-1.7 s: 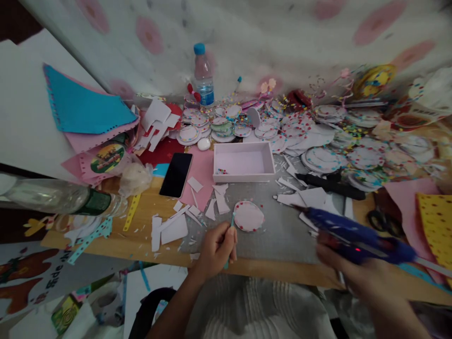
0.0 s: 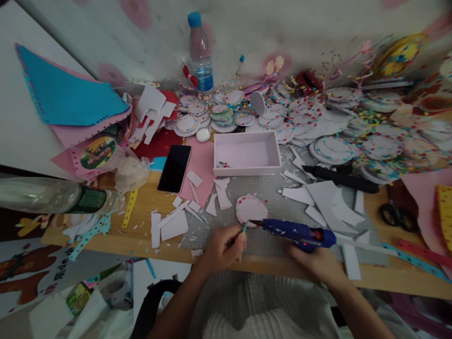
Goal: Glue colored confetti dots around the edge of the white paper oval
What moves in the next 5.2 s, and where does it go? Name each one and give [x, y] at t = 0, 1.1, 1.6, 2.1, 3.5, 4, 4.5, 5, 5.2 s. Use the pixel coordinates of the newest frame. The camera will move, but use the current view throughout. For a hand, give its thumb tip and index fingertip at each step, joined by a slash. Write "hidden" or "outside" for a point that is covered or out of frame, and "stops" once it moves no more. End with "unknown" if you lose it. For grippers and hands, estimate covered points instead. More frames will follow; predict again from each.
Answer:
teal tweezers: [238, 235] [239, 236] [237, 252] [234, 263] [271, 224] [266, 220] stops
blue hot glue gun: [299, 234] [299, 234] [345, 233] [370, 221] [366, 211] stops
left hand: [244, 234]/[242, 250] [244, 235]/[241, 250] [243, 234]/[241, 251] [237, 237]/[238, 257] [242, 217]/[242, 223] stops
right hand: [284, 238]/[287, 246] [285, 239]/[287, 244] [319, 235]/[322, 236] [364, 231]/[384, 221] [263, 218]/[273, 223] [259, 215]/[268, 220] [257, 216]/[267, 221] stops

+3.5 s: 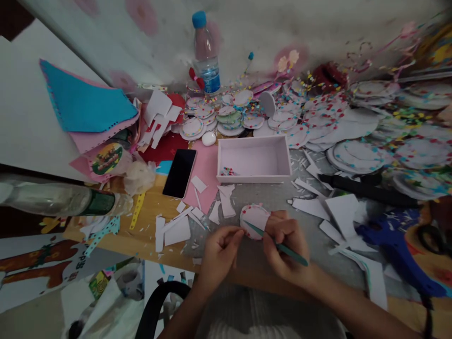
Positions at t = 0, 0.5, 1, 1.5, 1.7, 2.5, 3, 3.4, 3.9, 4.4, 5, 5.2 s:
teal tweezers: [275, 243] [271, 237] [269, 238] [269, 238] [270, 238] [315, 234] [276, 169] [279, 194] [271, 194] [258, 162] [250, 161] [247, 161]
left hand: [245, 230]/[246, 234] [250, 231]/[246, 237] [248, 232]/[245, 237] [248, 232]/[246, 238] [248, 231]/[246, 237] [246, 233]/[245, 238] [244, 240]/[245, 243] [245, 241]/[246, 243] [246, 240]/[247, 242] [246, 241]/[247, 243] [246, 244]/[248, 246] [246, 244]/[249, 246]
right hand: [267, 235]/[277, 243] [264, 230]/[272, 238] [262, 230]/[272, 239] [262, 231]/[272, 241] [262, 234]/[274, 241] [303, 227]/[315, 224] [269, 173]/[268, 170] [274, 197]/[268, 197] [269, 197]/[264, 195] [250, 165]/[247, 163] [243, 162]/[247, 159] [242, 162]/[244, 158]

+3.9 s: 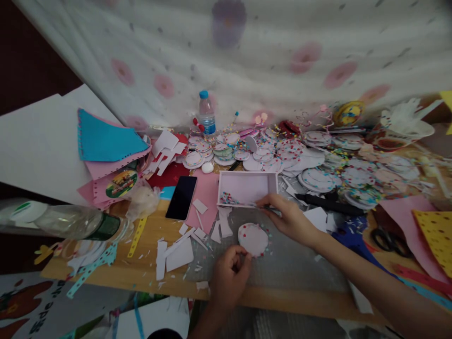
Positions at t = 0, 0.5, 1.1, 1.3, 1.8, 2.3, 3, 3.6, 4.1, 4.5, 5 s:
teal tweezers: [264, 207] [252, 183] [245, 183] [243, 183] [241, 185] [242, 184] [242, 183] [257, 178] [317, 245] [312, 297] [305, 290]
left hand: [248, 254]/[249, 258] [248, 255]/[249, 259] [248, 260]/[251, 264] [249, 261]/[251, 264] [248, 260]/[251, 265] [248, 260]/[251, 264] [248, 260]/[251, 263] [248, 253]/[249, 257] [238, 254]/[243, 267] [252, 279]/[258, 275] [254, 270]/[255, 275]
right hand: [263, 210]/[259, 209] [246, 185]/[243, 184] [240, 184]/[242, 182] [239, 185]/[240, 182] [238, 186]/[237, 183] [240, 185]/[239, 182] [238, 185]/[239, 182] [250, 179]/[253, 176] [304, 233]/[314, 238] [304, 282]/[314, 292] [298, 279]/[306, 289]

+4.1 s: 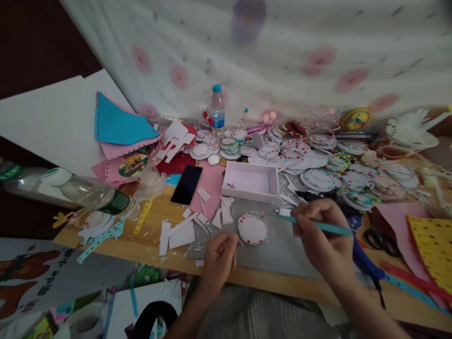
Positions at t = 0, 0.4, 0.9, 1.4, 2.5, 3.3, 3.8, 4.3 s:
teal tweezers: [311, 224] [302, 266] [297, 262] [287, 253] [283, 253] [244, 257] [247, 249] [244, 264]
blue hot glue gun: [360, 250] [360, 250] [360, 250] [360, 250] [360, 250] [346, 237] hidden hidden
left hand: [237, 234]/[241, 248] [249, 252]/[255, 251] [252, 246]/[252, 251] [243, 239]/[245, 245] [245, 242]/[246, 246] [243, 230]/[246, 252] [245, 223]/[248, 243] [245, 242]/[246, 260]
right hand: [300, 214]/[309, 219] [296, 254]/[304, 262] [291, 253]/[298, 260] [281, 254]/[281, 246] [277, 252]/[285, 254] [331, 246]/[341, 236] unknown

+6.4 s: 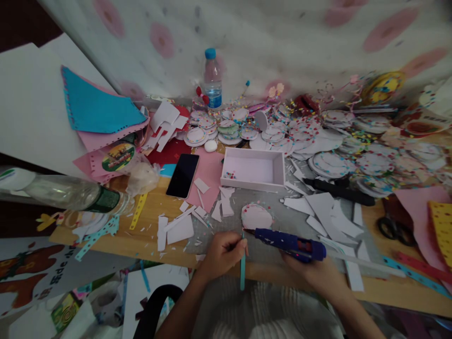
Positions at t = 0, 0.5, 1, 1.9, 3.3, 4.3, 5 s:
teal tweezers: [243, 262] [243, 261] [243, 261] [243, 261] [243, 261] [251, 267] [270, 274]
blue hot glue gun: [292, 245] [291, 244] [292, 244] [291, 243] [291, 242] [355, 224] [357, 228]
left hand: [245, 242]/[245, 259] [245, 241]/[245, 258] [246, 241]/[246, 258] [245, 241]/[245, 258] [245, 241]/[245, 258] [255, 241]/[253, 261] [261, 234]/[260, 260]
right hand: [284, 251]/[288, 259] [285, 251]/[289, 260] [285, 251]/[291, 262] [286, 251]/[293, 261] [286, 250]/[291, 260] [346, 239]/[353, 223] [296, 268]/[302, 264]

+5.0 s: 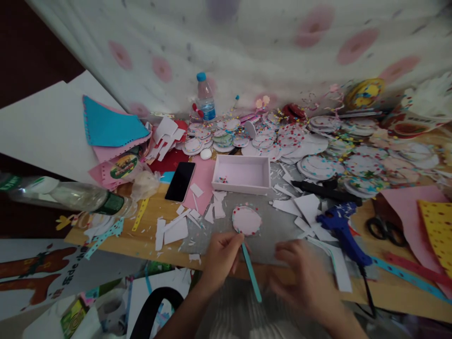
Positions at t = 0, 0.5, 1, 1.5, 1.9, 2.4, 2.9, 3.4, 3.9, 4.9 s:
teal tweezers: [250, 268] [258, 248] [256, 238] [255, 238] [255, 238] [256, 238] [255, 238] [260, 241] [318, 262] [317, 230]
left hand: [244, 232]/[243, 256] [236, 226]/[243, 246] [239, 225]/[243, 233] [240, 225]/[242, 234] [240, 226]/[242, 235] [240, 227]/[242, 236] [241, 227]/[244, 235] [242, 227]/[245, 236] [240, 227]/[245, 237] [235, 219]/[243, 237]
right hand: [275, 263]/[277, 258] [250, 238]/[254, 250] [251, 230]/[254, 235] [249, 231]/[253, 235] [249, 232]/[253, 235] [250, 231]/[255, 237] [250, 232]/[254, 235] [255, 236]/[260, 238] [302, 248]/[310, 242] [298, 221]/[303, 217]

